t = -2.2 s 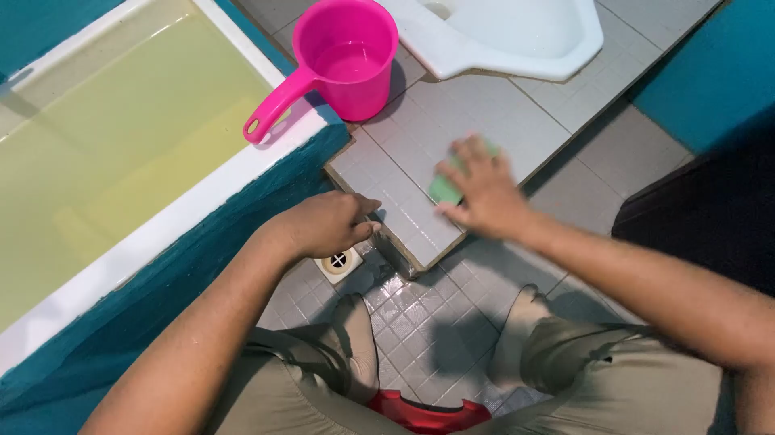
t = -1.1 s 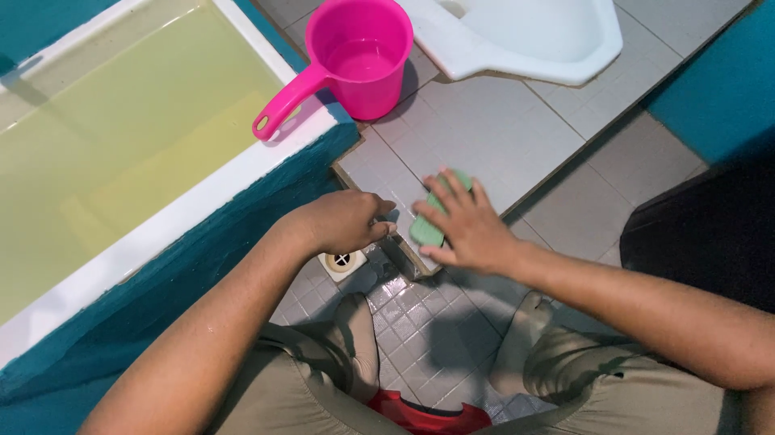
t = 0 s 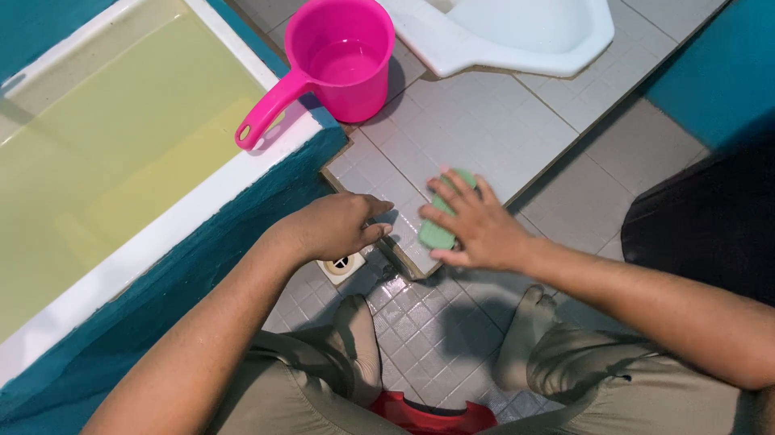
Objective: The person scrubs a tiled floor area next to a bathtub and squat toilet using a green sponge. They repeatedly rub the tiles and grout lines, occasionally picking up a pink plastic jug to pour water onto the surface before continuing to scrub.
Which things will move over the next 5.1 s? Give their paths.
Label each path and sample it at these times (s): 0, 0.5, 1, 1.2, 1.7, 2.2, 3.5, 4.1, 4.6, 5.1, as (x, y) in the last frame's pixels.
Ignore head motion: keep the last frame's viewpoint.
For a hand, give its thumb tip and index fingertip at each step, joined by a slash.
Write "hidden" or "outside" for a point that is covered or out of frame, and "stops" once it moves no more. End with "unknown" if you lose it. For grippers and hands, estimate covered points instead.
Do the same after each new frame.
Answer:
green scrub brush: (448, 210) (532, 129) (454, 208) (494, 140) (444, 198) (531, 112) (497, 149) (503, 122) (463, 185) (494, 137)
left hand: (387, 224)/(389, 209) (391, 225)/(392, 211) (401, 229)/(404, 213) (402, 226)/(406, 212) (399, 232)/(400, 217) (398, 229)/(399, 217) (383, 219)/(381, 207) (382, 228)/(375, 220) (386, 231)/(380, 221) (396, 224)/(394, 214)
right hand: (430, 255)/(415, 209) (497, 152)/(510, 116) (439, 251)/(420, 205) (465, 174)/(467, 129) (422, 241)/(412, 194) (499, 137)/(509, 100) (469, 179)/(474, 138) (473, 153)/(479, 111) (437, 223)/(433, 177) (462, 169)/(468, 126)

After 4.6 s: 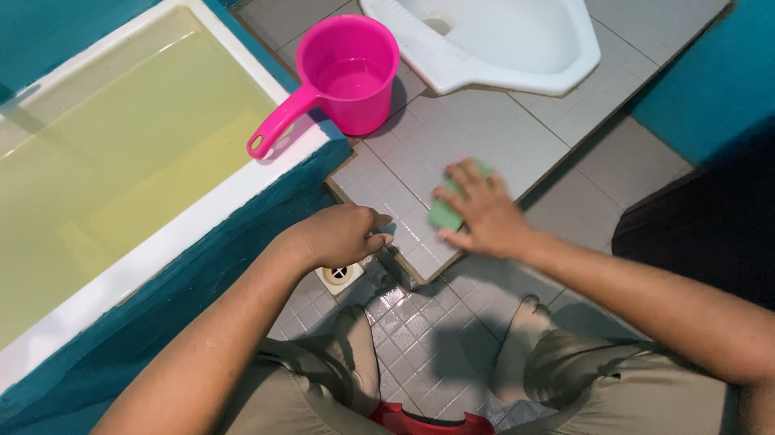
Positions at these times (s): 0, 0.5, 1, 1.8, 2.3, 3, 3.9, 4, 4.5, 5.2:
green scrub brush: (460, 196) (488, 150) (453, 210) (516, 146) (460, 198) (458, 212) (470, 186) (446, 217) (488, 146) (440, 216)
left hand: (388, 239)/(380, 230) (397, 232)/(394, 223) (394, 239)/(395, 225) (402, 247)/(398, 238) (406, 253)/(401, 246) (402, 245)/(398, 237) (400, 244)/(399, 236) (400, 241)/(397, 234) (393, 238)/(389, 228) (387, 238)/(383, 230)
right hand: (436, 233)/(431, 188) (459, 181)/(464, 140) (430, 250)/(422, 205) (484, 172)/(495, 134) (440, 240)/(427, 196) (436, 251)/(427, 206) (443, 223)/(442, 181) (426, 260)/(414, 213) (459, 177)/(463, 136) (426, 262)/(411, 218)

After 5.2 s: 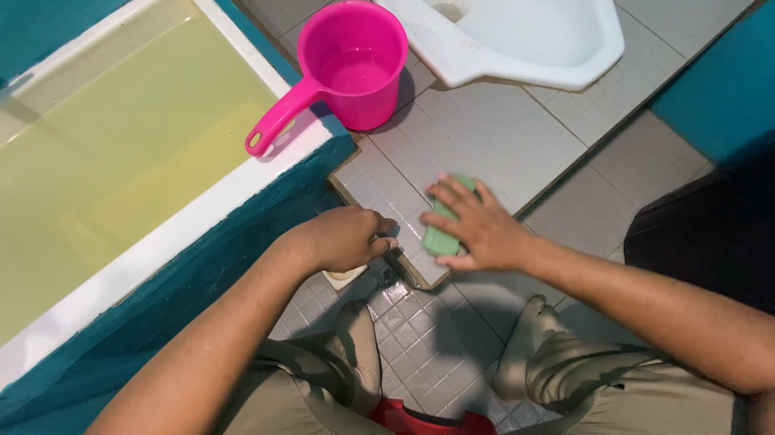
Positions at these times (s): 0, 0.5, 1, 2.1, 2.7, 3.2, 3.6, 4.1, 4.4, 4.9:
green scrub brush: (449, 215) (500, 132) (439, 196) (485, 134) (421, 213) (501, 108) (432, 204) (514, 131) (486, 168) (494, 176)
left hand: (394, 239)/(390, 229) (394, 245)/(388, 240) (380, 236)/(378, 233) (381, 240)/(377, 240) (367, 231)/(366, 234) (381, 247)/(369, 254) (379, 236)/(379, 236) (388, 230)/(392, 217) (391, 227)/(395, 213) (398, 225)/(402, 209)
right hand: (434, 263)/(419, 216) (466, 161)/(475, 119) (424, 240)/(408, 193) (455, 168)/(459, 123) (407, 264)/(389, 215) (470, 137)/(479, 97) (411, 251)/(400, 200) (481, 162)/(489, 119) (454, 200)/(460, 153) (471, 217)/(466, 167)

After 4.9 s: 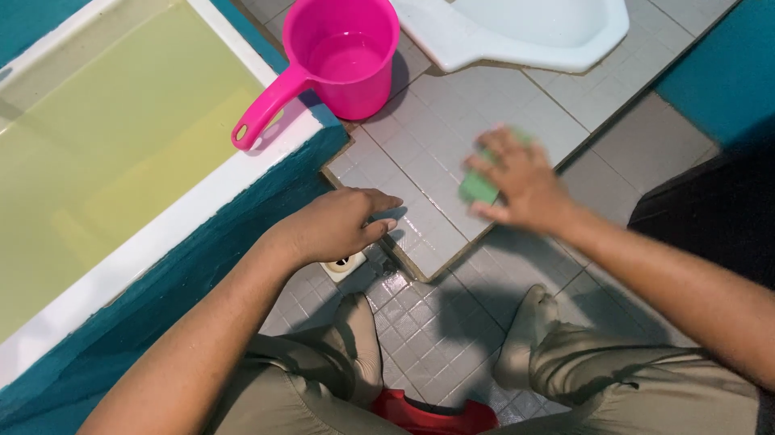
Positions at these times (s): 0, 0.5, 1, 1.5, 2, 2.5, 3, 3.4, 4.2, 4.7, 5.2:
green scrub brush: (493, 167) (505, 169) (488, 181) (503, 168) (493, 177) (511, 170) (521, 182) (546, 156) (565, 159) (467, 240) (551, 130)
left hand: (394, 220)/(399, 203) (398, 221)/(403, 204) (400, 221)/(405, 205) (398, 224)/(402, 210) (397, 226)/(401, 211) (399, 228)/(404, 213) (427, 226)/(430, 209) (456, 220)/(458, 203) (419, 230)/(416, 219) (390, 246)/(389, 238) (395, 241)/(394, 228)
right hand: (470, 209)/(465, 158) (474, 206)/(476, 157) (464, 223)/(454, 172) (470, 205)/(474, 157) (467, 219)/(460, 169) (480, 205)/(484, 160) (498, 228)/(490, 179) (516, 187)/(521, 144) (535, 201)/(543, 151) (452, 290)/(433, 243) (514, 156)/(528, 118)

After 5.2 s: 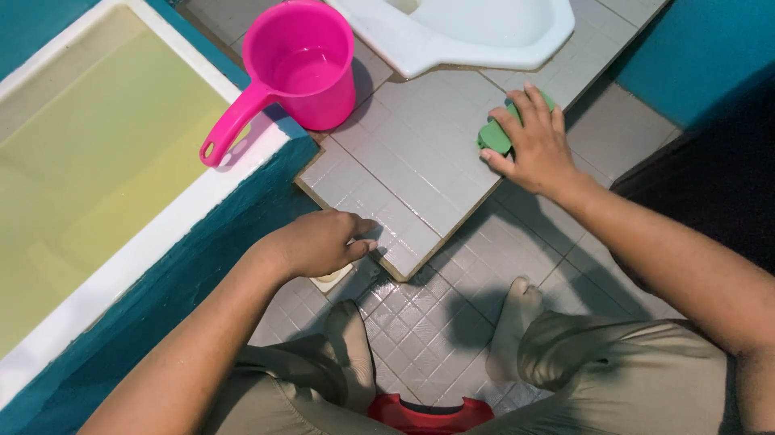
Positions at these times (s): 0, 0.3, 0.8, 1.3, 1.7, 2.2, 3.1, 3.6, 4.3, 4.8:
green scrub brush: (515, 124) (435, 208) (485, 138) (440, 191) (460, 154) (416, 157) (402, 152) (407, 168) (409, 160) (409, 160)
pink plastic water dipper: (299, 69) (299, 69) (299, 69) (299, 69) (299, 69) (299, 69) (299, 69) (302, 63) (337, 72) (380, 42)
left hand: (373, 241)/(372, 230) (373, 235)/(374, 223) (376, 236)/(376, 224) (377, 223)/(379, 213) (398, 221)/(394, 209) (375, 223)/(366, 217) (327, 157)/(336, 142) (296, 137)/(273, 81) (304, 140)/(315, 123) (284, 141)/(296, 128)
right hand: (482, 152)/(492, 115) (417, 254)/(401, 207) (458, 173)/(459, 131) (419, 238)/(410, 192) (443, 196)/(435, 153) (402, 199)/(393, 159) (406, 178)/(385, 145) (407, 195)/(395, 154) (362, 119)/(375, 126) (420, 88)/(418, 88)

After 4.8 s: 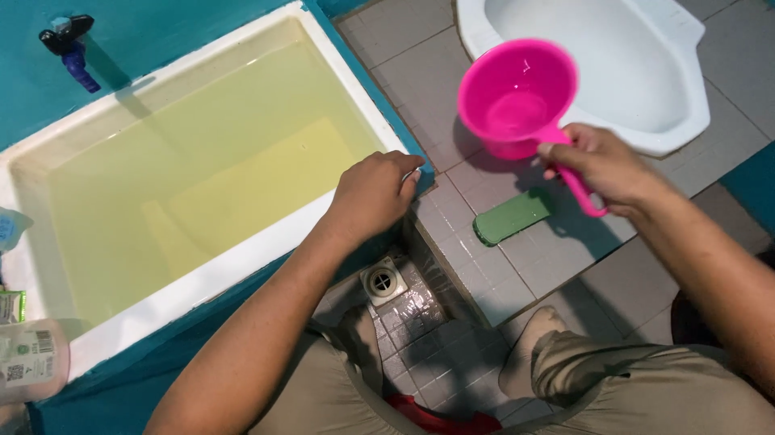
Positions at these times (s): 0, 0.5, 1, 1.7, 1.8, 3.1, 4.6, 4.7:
green scrub brush: (512, 216) (512, 216) (512, 216) (512, 216) (512, 216) (512, 216) (505, 135) (504, 133)
pink plastic water dipper: (518, 103) (569, 113) (562, 124) (620, 155) (622, 155) (661, 145) stops
left hand: (414, 175)/(422, 163) (437, 190)/(443, 177) (440, 196)/(447, 183) (502, 206)/(512, 194) (507, 209)/(516, 196) (443, 198)/(446, 181) (441, 231)/(445, 224) (438, 235)/(444, 228)
right hand: (546, 153)/(542, 152) (586, 178)/(593, 176) (585, 189)/(590, 188) (641, 220)/(672, 216) (642, 222)/(679, 197) (594, 206)/(557, 176) (503, 155)/(501, 133) (501, 158)/(500, 135)

